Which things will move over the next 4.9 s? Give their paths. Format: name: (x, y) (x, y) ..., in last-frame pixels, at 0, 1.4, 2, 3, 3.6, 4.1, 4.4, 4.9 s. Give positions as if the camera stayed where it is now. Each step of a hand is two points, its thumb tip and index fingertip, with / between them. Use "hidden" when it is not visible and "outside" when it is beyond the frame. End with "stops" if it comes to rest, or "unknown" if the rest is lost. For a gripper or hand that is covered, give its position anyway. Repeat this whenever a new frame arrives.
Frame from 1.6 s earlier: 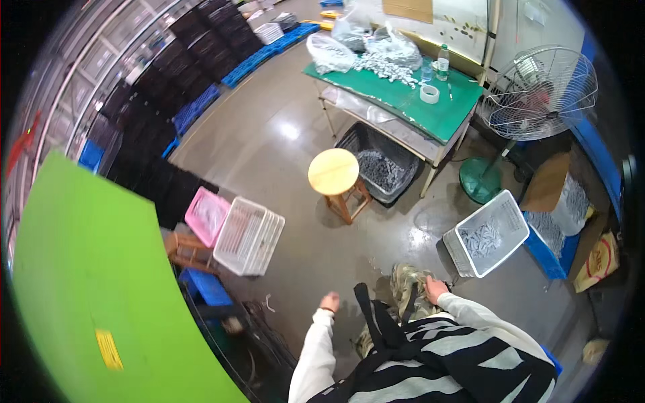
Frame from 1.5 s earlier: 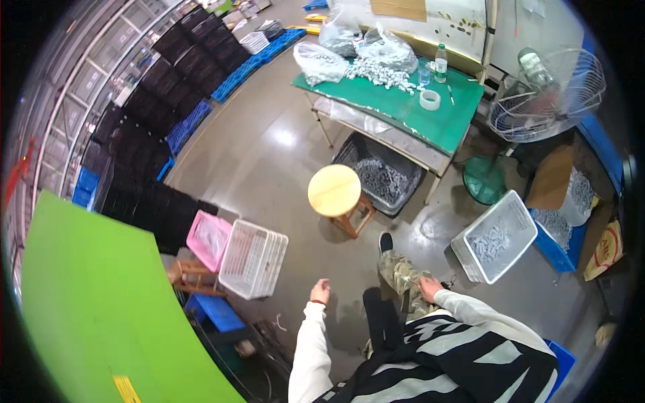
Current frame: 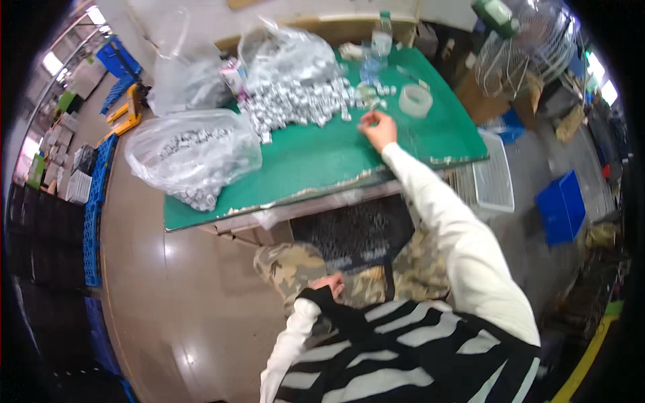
wooden stick with cloth-wrapped tip: (371, 109) (373, 111) (383, 96) (327, 117) (334, 149) (335, 152) (318, 147) (309, 149)
row of five gray plastic connectors: hidden (354, 163) (370, 158) (350, 164) (339, 171) (344, 169) (321, 170) (313, 167)
left hand: (344, 286)/(340, 286) (361, 177)/(350, 151) (380, 167)/(371, 148) (359, 169)/(343, 157) (334, 185)/(323, 160) (337, 181)/(335, 167) (318, 181)/(315, 165) (309, 174)/(310, 159)
right hand: (359, 130)/(366, 123) (363, 139)/(364, 134) (385, 114)/(389, 103) (340, 136)/(346, 132) (353, 172)/(351, 156) (352, 171)/(349, 155) (331, 170)/(332, 161) (326, 169)/(325, 159)

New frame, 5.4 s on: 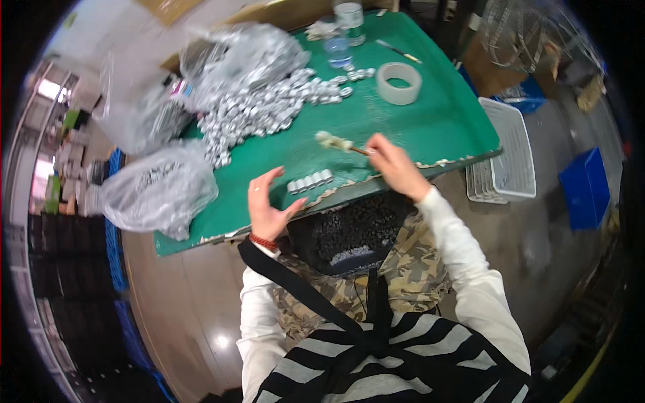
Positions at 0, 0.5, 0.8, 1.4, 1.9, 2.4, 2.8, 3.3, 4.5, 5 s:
wooden stick with cloth-wrapped tip: (345, 146) (354, 174) (355, 173) (343, 178) (342, 177) (359, 171) (349, 174) (307, 189) (312, 151) (351, 155)
row of five gray plastic connectors: (309, 182) (322, 185) (324, 185) (320, 185) (320, 184) (306, 185) (317, 187) (314, 191) (321, 184) hidden
left hand: (303, 198)/(282, 167) (337, 192)/(317, 163) (336, 191)/(314, 161) (336, 190)/(311, 162) (335, 189)/(311, 160) (306, 176)/(275, 149) (316, 198)/(293, 167) (314, 198)/(287, 171) (333, 214)/(311, 174) (336, 244)/(324, 209)
right hand: (366, 153)/(366, 152) (379, 169)/(377, 165) (379, 168)/(372, 163) (374, 170)/(364, 166) (373, 171)/(366, 166) (385, 172)/(382, 168) (375, 172)/(371, 168) (343, 180)/(334, 176) (334, 167)/(334, 170) (362, 180)/(361, 179)

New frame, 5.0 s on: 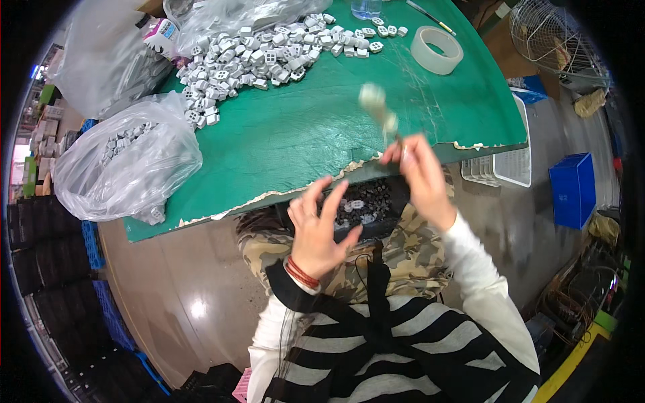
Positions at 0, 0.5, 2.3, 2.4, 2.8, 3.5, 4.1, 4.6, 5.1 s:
wooden stick with cloth-wrapped tip: (386, 119) (369, 18) (359, 85) (359, 83) (372, 79) (346, 88) (325, 88) (310, 101) (394, 133)
row of four gray plastic connectors: hidden hidden (341, 136) (341, 135) (343, 138) (333, 139) (323, 138) (315, 142) (337, 145)
left hand: (354, 224)/(346, 182) (296, 72)/(287, 48) (341, 150)/(330, 106) (342, 150)/(327, 104) (288, 90)/(287, 79) (318, 153)/(315, 127) (296, 149)/(286, 141) (308, 155)/(309, 131) (335, 156)/(328, 132)
right hand: (398, 151)/(395, 150) (360, 53)/(379, 42) (361, 128)/(381, 122) (361, 128)/(381, 121) (368, 120)/(390, 117) (355, 132)/(372, 124) (343, 130)/(353, 122) (335, 143)/(338, 127) (420, 140)/(423, 143)

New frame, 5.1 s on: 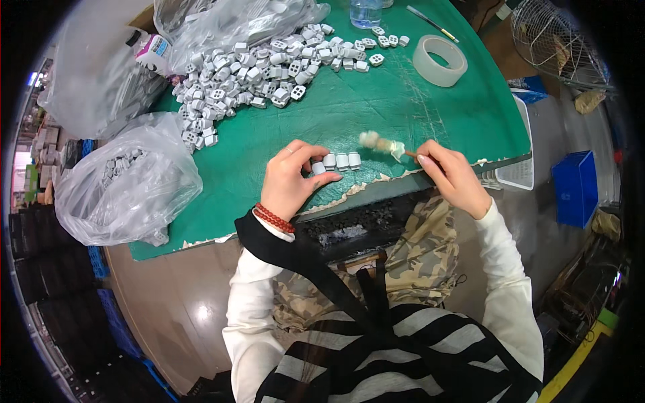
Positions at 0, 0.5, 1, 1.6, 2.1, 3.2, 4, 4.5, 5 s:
wooden stick with cloth-wrapped tip: (395, 149) (384, 156) (368, 159) (358, 158) (384, 154) (367, 158) (337, 149) (402, 43) (384, 36)
row of four gray plastic connectors: (337, 162) (348, 161) (342, 162) (339, 163) (341, 162) (340, 165) (349, 177) (349, 184) hidden
left hand: (335, 174)/(327, 150) (363, 175)/(351, 135) (359, 170)/(333, 132) (356, 169)/(329, 132) (359, 167)/(331, 130) (335, 176)/(307, 134) (351, 208)/(342, 168) (345, 199)/(347, 175) (376, 148)/(378, 127)
right hand: (422, 157)/(424, 159) (413, 161)/(404, 150) (400, 161)/(391, 152) (388, 161)/(382, 152) (410, 154)/(402, 146) (397, 159)/(380, 150) (366, 167)/(367, 160) (386, 82)/(398, 76) (381, 67)/(386, 51)

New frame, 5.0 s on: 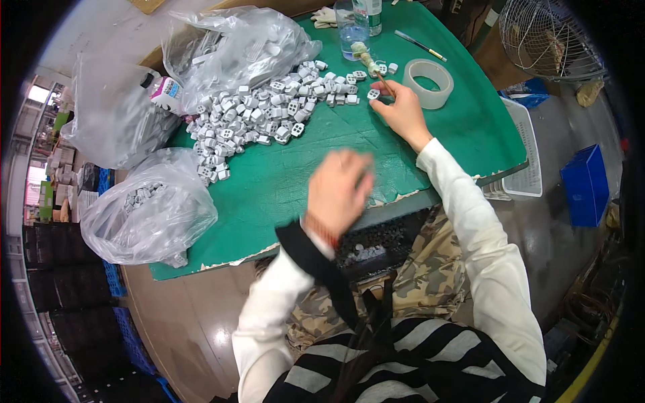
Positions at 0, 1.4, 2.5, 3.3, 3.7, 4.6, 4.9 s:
wooden stick with cloth-wrapped tip: (372, 68) (385, 94) (344, 143) (324, 146) (329, 165) (352, 161) (381, 181)
row of four gray plastic connectors: hidden (349, 170) (345, 177) (337, 174) (341, 186) (339, 197) (348, 194)
left hand: (370, 178)/(369, 158) (271, 103)/(246, 80) (325, 177)/(327, 159) (346, 187)/(327, 179) (340, 200)/(329, 183) (343, 219)/(333, 186) (367, 204)/(343, 165)
right hand: (371, 99)/(375, 83) (375, 140)/(374, 118) (351, 193)/(348, 161) (350, 167)/(342, 149) (356, 189)/(350, 175) (363, 195)/(361, 171) (407, 180)/(406, 177)

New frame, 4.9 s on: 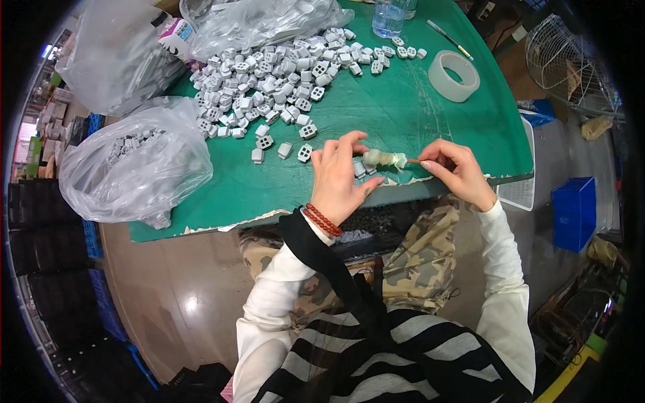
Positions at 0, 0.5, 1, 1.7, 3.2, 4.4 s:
wooden stick with cloth-wrapped tip: (398, 160) (384, 162) (400, 161) (414, 156) (402, 119) (305, 126)
small gray plastic connector: (285, 150) (285, 150) (285, 150) (285, 150) (285, 150) (318, 174)
small gray plastic connector: (308, 131) (308, 131) (308, 131) (308, 131) (308, 131) (324, 149)
left hand: (379, 181)/(362, 136) (374, 179)/(347, 140) (374, 176)/(345, 137) (375, 181)/(342, 122) (352, 189)/(327, 134) (319, 186)/(314, 168)
right hand: (425, 165)/(424, 161) (415, 163)/(411, 155) (425, 161)/(422, 154) (439, 164)/(436, 157) (407, 152)/(401, 148) (322, 156)/(319, 136)

